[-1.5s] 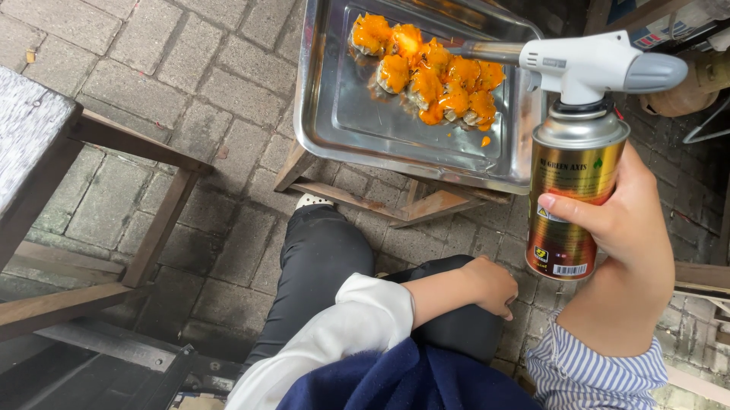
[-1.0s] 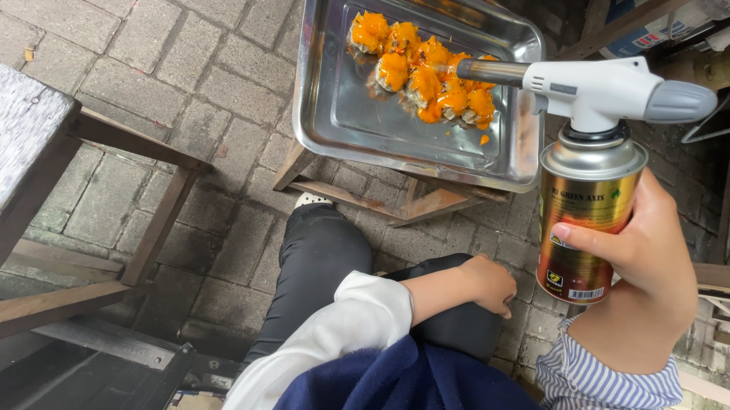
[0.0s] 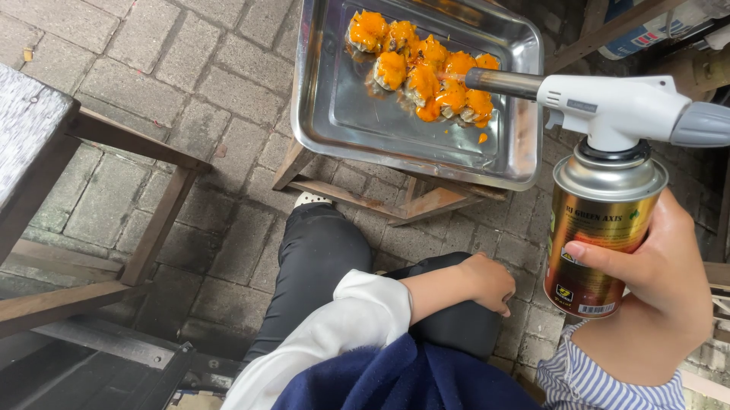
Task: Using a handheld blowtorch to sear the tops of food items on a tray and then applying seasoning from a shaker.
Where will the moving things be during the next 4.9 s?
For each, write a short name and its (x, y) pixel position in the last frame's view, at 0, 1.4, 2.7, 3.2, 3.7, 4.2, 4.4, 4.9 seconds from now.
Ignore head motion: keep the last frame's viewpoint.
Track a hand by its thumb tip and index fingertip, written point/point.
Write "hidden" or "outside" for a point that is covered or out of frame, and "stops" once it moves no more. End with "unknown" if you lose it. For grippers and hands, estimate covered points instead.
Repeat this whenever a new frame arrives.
white blowtorch on gold gas canister: (605, 207) (620, 181) (608, 176) (582, 205) (582, 203) (580, 206) (586, 203) (571, 225)
right hand: (575, 257)/(601, 188) (585, 230)/(619, 157) (578, 221)/(607, 159) (557, 248)/(580, 187) (557, 247)/(580, 184) (555, 249)/(579, 187) (560, 248)/(585, 186) (549, 265)/(569, 208)

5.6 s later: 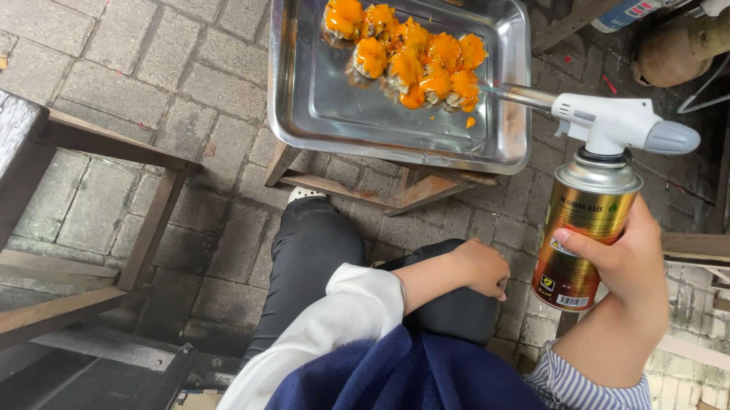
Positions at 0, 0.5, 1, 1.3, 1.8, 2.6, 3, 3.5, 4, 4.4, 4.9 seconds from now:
white blowtorch on gold gas canister: (591, 203) (534, 222) (563, 213) (554, 182) (564, 173) (563, 171) (563, 170) (566, 168) (564, 171) (543, 174) (540, 173)
right hand: (564, 240)/(589, 191) (501, 255)/(535, 210) (520, 240)/(559, 206) (513, 214)/(553, 177) (523, 201)/(560, 172) (521, 199)/(561, 168) (519, 199)/(560, 170) (534, 199)/(563, 160) (533, 203)/(559, 161) (505, 206)/(542, 168) (503, 205)/(539, 165)

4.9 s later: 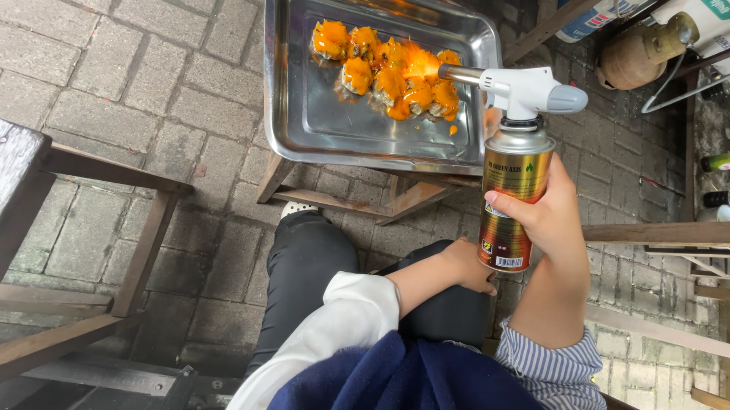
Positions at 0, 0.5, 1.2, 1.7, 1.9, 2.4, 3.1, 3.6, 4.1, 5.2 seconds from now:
white blowtorch on gold gas canister: (517, 166) (515, 168) (499, 162) (476, 146) (465, 142) (472, 143) (479, 175) (493, 177) (560, 212) (544, 222)
left hand: (494, 293)/(483, 282) (494, 293)/(483, 283) (492, 292)/(481, 281) (491, 291)/(480, 284) (493, 290)/(481, 283) (492, 293)/(481, 285) (494, 294)/(484, 280) (500, 287)/(493, 262) (483, 211)/(500, 217) (519, 276)/(520, 206)
right hand: (485, 199)/(516, 159) (484, 200)/(515, 160) (469, 196)/(500, 155) (443, 189)/(477, 136) (432, 184)/(464, 128) (440, 182)/(471, 129) (446, 214)/(477, 162) (464, 215)/(492, 162) (526, 237)/(559, 195) (616, 192)/(645, 182)

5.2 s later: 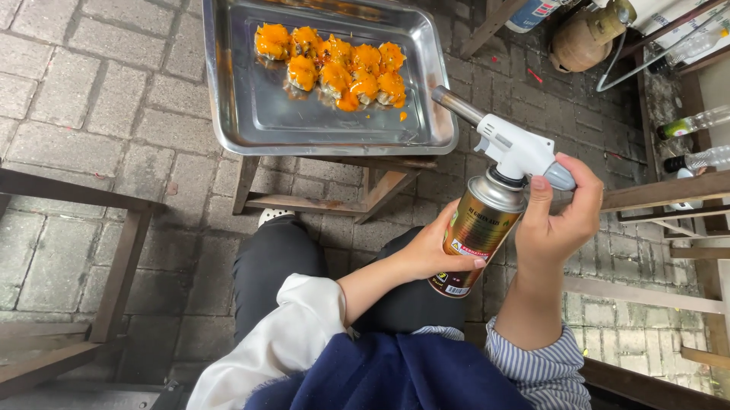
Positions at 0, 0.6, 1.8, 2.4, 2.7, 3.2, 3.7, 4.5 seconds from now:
white blowtorch on gold gas canister: (488, 212) (489, 171) (439, 97) (444, 89) (444, 87) stops
left hand: (477, 267)/(472, 200) (485, 247)/(455, 160) (465, 281)/(473, 247) stops
right hand: (539, 174)/(561, 160) (449, 189)/(492, 141) (419, 127)/(434, 56) (430, 120)/(439, 49) (430, 119)/(439, 44) (431, 119)/(439, 43) stops

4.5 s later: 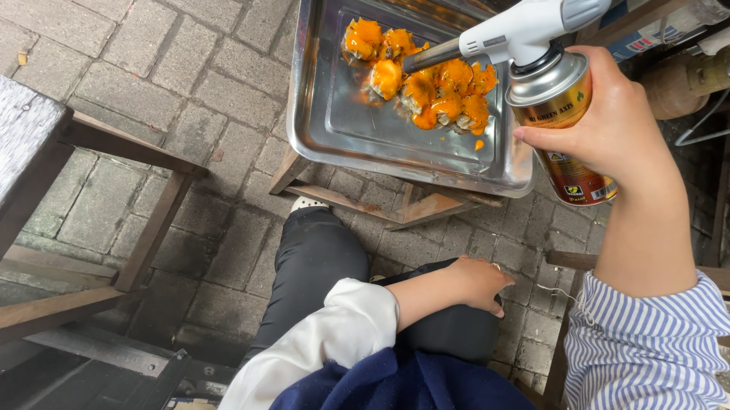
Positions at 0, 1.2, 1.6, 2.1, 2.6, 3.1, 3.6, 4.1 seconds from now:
white blowtorch on gold gas canister: (554, 108) (545, 126) (543, 127) (548, 121) (549, 119) stops
right hand: (525, 139)/(564, 59) (519, 157)/(550, 80) (519, 157)/(551, 81) (518, 148)/(556, 73) (520, 146)/(559, 71) (518, 143)/(556, 65) (524, 144)/(565, 70) (522, 145)/(563, 66)

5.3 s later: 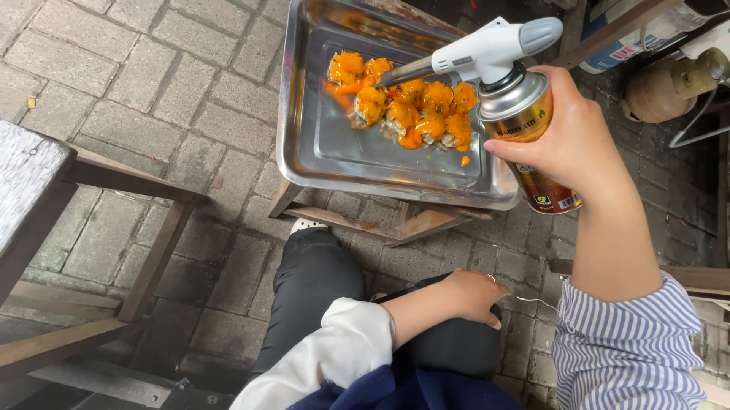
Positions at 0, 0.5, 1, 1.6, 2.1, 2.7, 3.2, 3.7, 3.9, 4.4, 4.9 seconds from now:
white blowtorch on gold gas canister: (521, 123) (502, 108) (492, 112) (496, 110) (498, 106) (500, 107) (528, 116) (521, 113) (522, 112) (542, 130) (541, 132)
right hand: (495, 152)/(531, 75) (477, 135)/(515, 59) (468, 140)/(503, 65) (473, 135)/(511, 62) (475, 131)/(514, 59) (477, 133)/(517, 59) (501, 140)/(544, 70) (494, 139)/(536, 67) (494, 138)/(537, 65) (513, 153)/(557, 88) (512, 157)/(556, 92)

